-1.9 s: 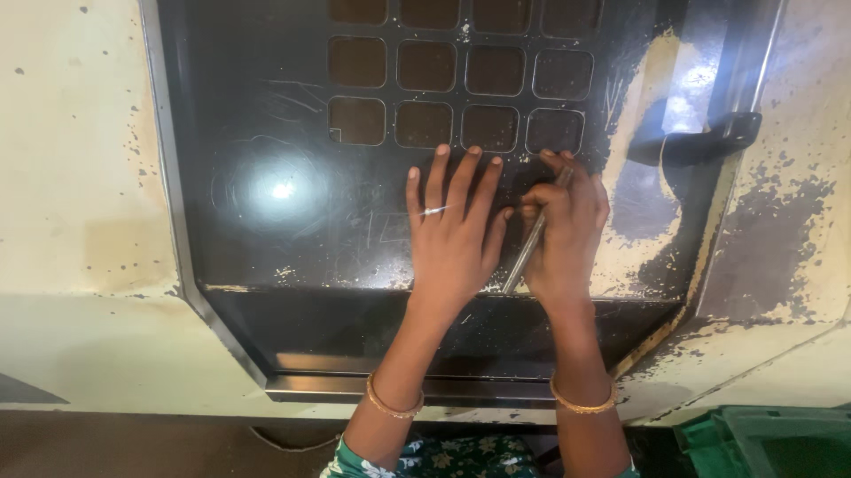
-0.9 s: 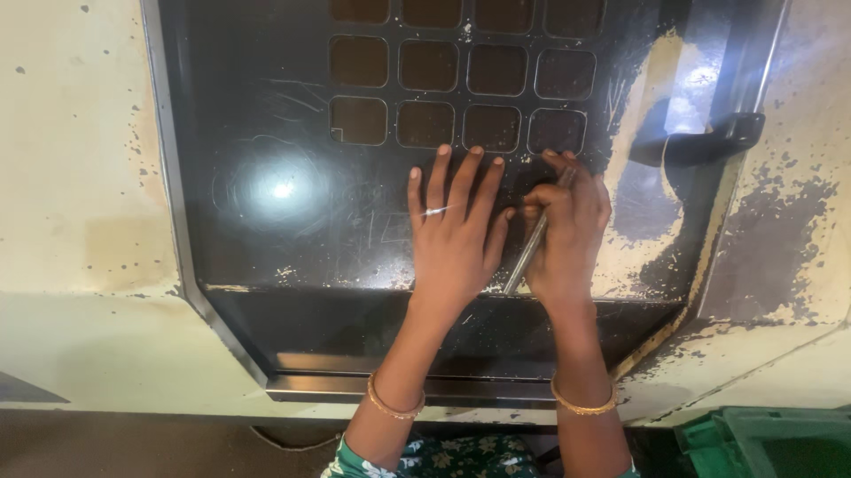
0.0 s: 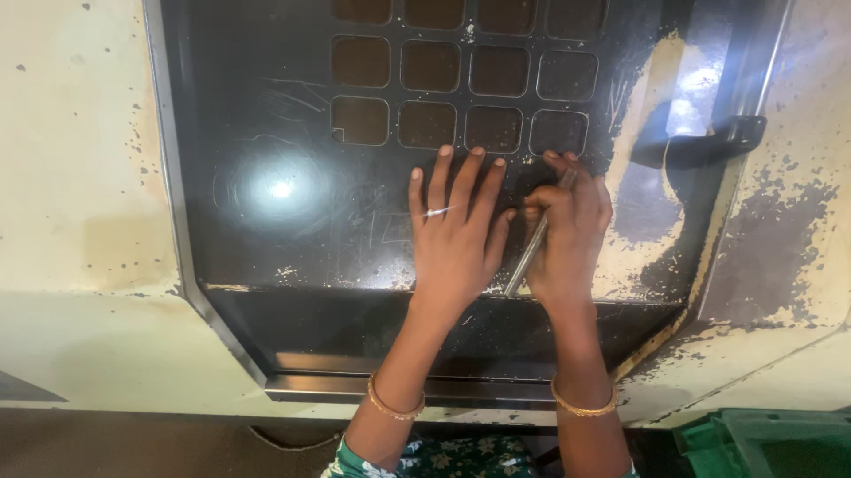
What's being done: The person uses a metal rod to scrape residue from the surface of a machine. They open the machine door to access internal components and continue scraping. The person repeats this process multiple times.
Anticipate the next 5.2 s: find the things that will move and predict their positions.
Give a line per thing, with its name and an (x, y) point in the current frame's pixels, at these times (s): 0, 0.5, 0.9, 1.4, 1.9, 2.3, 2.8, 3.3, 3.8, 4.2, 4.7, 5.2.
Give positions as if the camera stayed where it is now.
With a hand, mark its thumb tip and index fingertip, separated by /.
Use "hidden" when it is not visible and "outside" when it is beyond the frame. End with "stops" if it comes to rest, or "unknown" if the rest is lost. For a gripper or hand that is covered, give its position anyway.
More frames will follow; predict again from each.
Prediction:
black sliding machine door with handle: (456, 181) (456, 181) (456, 181) (456, 181) (456, 181) (456, 181) (456, 181) (456, 181) (455, 183) (453, 183) (507, 190) (614, 199)
dull steel rod: (539, 234) (538, 234) (538, 234) (538, 235) (537, 235) (540, 242) (762, 275) (736, 243) (737, 254) (750, 254) outside outside
left hand: (508, 213)/(497, 162) (508, 214)/(497, 162) (508, 214)/(496, 162) (509, 214)/(496, 163) (507, 215)/(496, 163) (506, 214)/(496, 163) (553, 208)/(531, 154) (744, 156)/(717, 88) (786, 127)/(747, 71) (773, 135)/(744, 78) (767, 123)/(720, 63) (731, 116)/(693, 74)
right hand: (535, 209)/(534, 201) (536, 208)/(534, 200) (535, 209)/(534, 199) (533, 208)/(533, 200) (533, 208)/(533, 200) (532, 211)/(532, 203) (801, 222)/(785, 207) (738, 215)/(747, 193) (763, 216)/(751, 201) (806, 212)/(781, 199) outside outside

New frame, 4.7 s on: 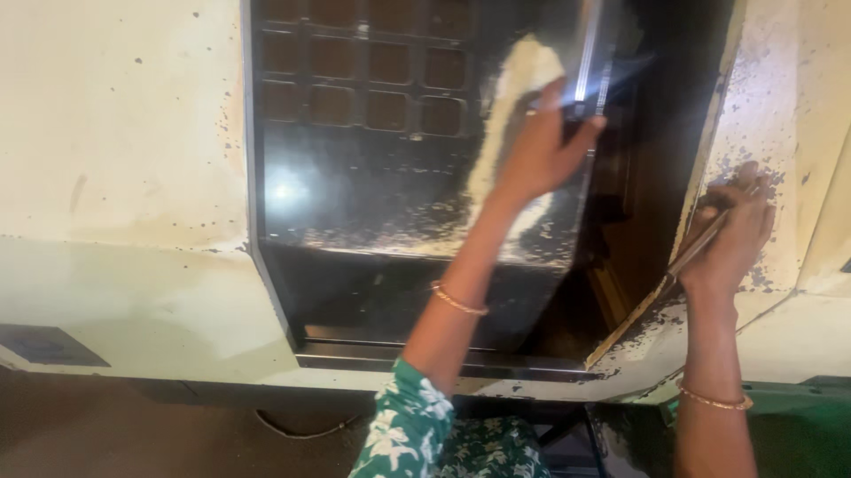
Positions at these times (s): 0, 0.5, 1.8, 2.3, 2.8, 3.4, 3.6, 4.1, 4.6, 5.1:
black sliding machine door with handle: (406, 167) (497, 176) (583, 112) stops
dull steel rod: (705, 236) outside (573, 115) (598, 132) hidden hidden hidden (603, 111) (593, 113) (585, 111)
shiny machined steel rod: hidden hidden hidden hidden (531, 124) (544, 126) (552, 124) (548, 131) (545, 127) (540, 127)
left hand: (602, 117)/(573, 70) (574, 110)/(548, 78) (508, 119)/(522, 93) (519, 121)/(528, 104) (536, 118)/(542, 113) (525, 126)/(538, 121) (523, 125)/(539, 122) (521, 126)/(538, 123) (518, 131)/(539, 124) (516, 131)/(537, 125)
right hand: (714, 209)/(716, 193) (794, 217)/(806, 197) (521, 138)/(519, 145) (527, 149)/(518, 125) (543, 114)/(534, 118) (567, 108)/(558, 110) (579, 107)/(568, 106) (564, 107)/(553, 109) (554, 112)/(544, 115) (546, 113)/(534, 116)

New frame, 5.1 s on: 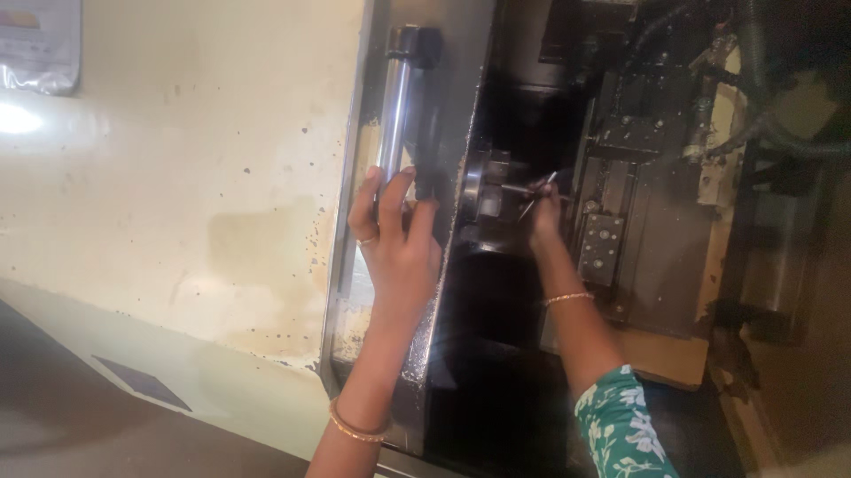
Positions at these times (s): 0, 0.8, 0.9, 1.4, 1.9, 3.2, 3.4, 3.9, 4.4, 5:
black sliding machine door with handle: (403, 212) (403, 212) (403, 212) (403, 212) (403, 212) (396, 222) (388, 228) (393, 231) (444, 279) (521, 298)
dull steel rod: (532, 191) (515, 189) (513, 188) (507, 187) (504, 188) (514, 192) (514, 192) hidden hidden hidden
shiny machined steel rod: (539, 194) (551, 204) (544, 203) (514, 209) (515, 208) (470, 415) (504, 440) outside outside outside
left hand: (409, 212)/(430, 208) (408, 213)/(430, 212) (407, 212)/(430, 212) (412, 209)/(427, 211) (408, 211)/(431, 212) (397, 202)/(354, 167) (391, 190)/(356, 171) (454, 189)/(429, 177) (699, 249)/(664, 211) outside
right hand: (545, 180)/(533, 181) (539, 199)/(567, 188) (527, 198)/(556, 185) (493, 211)/(533, 191) (498, 222)/(528, 191) (484, 421)/(478, 411) (524, 452)/(517, 438) outside outside outside

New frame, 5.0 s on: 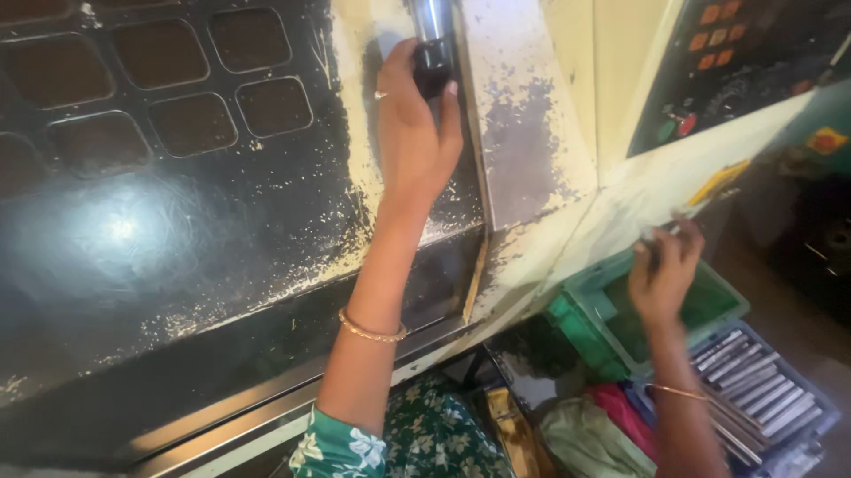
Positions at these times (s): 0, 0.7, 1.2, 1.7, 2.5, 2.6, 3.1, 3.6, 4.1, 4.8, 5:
black sliding machine door with handle: (179, 219) (235, 219) stops
shiny machined steel rod: (661, 235) (599, 288) (594, 291) (613, 287) (542, 401) (526, 404) (477, 412) (481, 417) (478, 412) (481, 414) (480, 394)
small dark metal gauge: hidden hidden hidden (461, 388) (453, 393) (456, 391) (456, 403) (466, 405) (465, 405) (458, 404) (444, 393)
left hand: (446, 83)/(410, 39) (569, 352)/(574, 345) (532, 376)/(539, 353) (455, 387)/(456, 383) (433, 364)/(448, 374) (439, 367)/(453, 374) (443, 373)/(453, 391) (456, 377)/(465, 396) (458, 373)/(465, 394) (446, 368)/(454, 386) (430, 367)/(441, 383)
right hand: (645, 245)/(657, 231) (596, 294)/(601, 288) (591, 298)/(596, 291) (606, 288)/(618, 287) (538, 406)/(539, 394) (527, 410)/(524, 397) (478, 414)/(475, 404) (485, 412)/(484, 416) (474, 423)/(476, 418) (458, 422)/(473, 418) (472, 409)/(480, 391)

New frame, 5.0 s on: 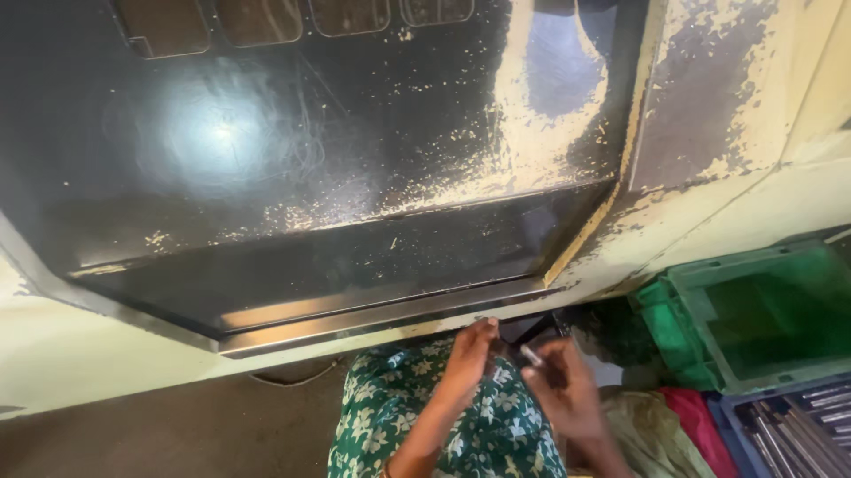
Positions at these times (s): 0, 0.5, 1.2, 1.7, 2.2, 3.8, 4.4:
shiny machined steel rod: (537, 361) (516, 375) (524, 378) (549, 372) (699, 298) hidden hidden
small dark metal gauge: (500, 351) (500, 358) (518, 369) (529, 361) hidden (613, 370) hidden
left hand: (491, 321)/(499, 340) (495, 325)/(499, 348) (516, 337)/(518, 357) (523, 330)/(529, 347) (497, 326)/(505, 329) (622, 373)/(619, 360) (479, 318)/(484, 298)
right hand: (526, 373)/(538, 358) (516, 383)/(516, 367) (514, 394)/(523, 378) (538, 383)/(548, 384) (687, 292)/(710, 312) (796, 371)/(753, 369) (581, 280)/(558, 326)

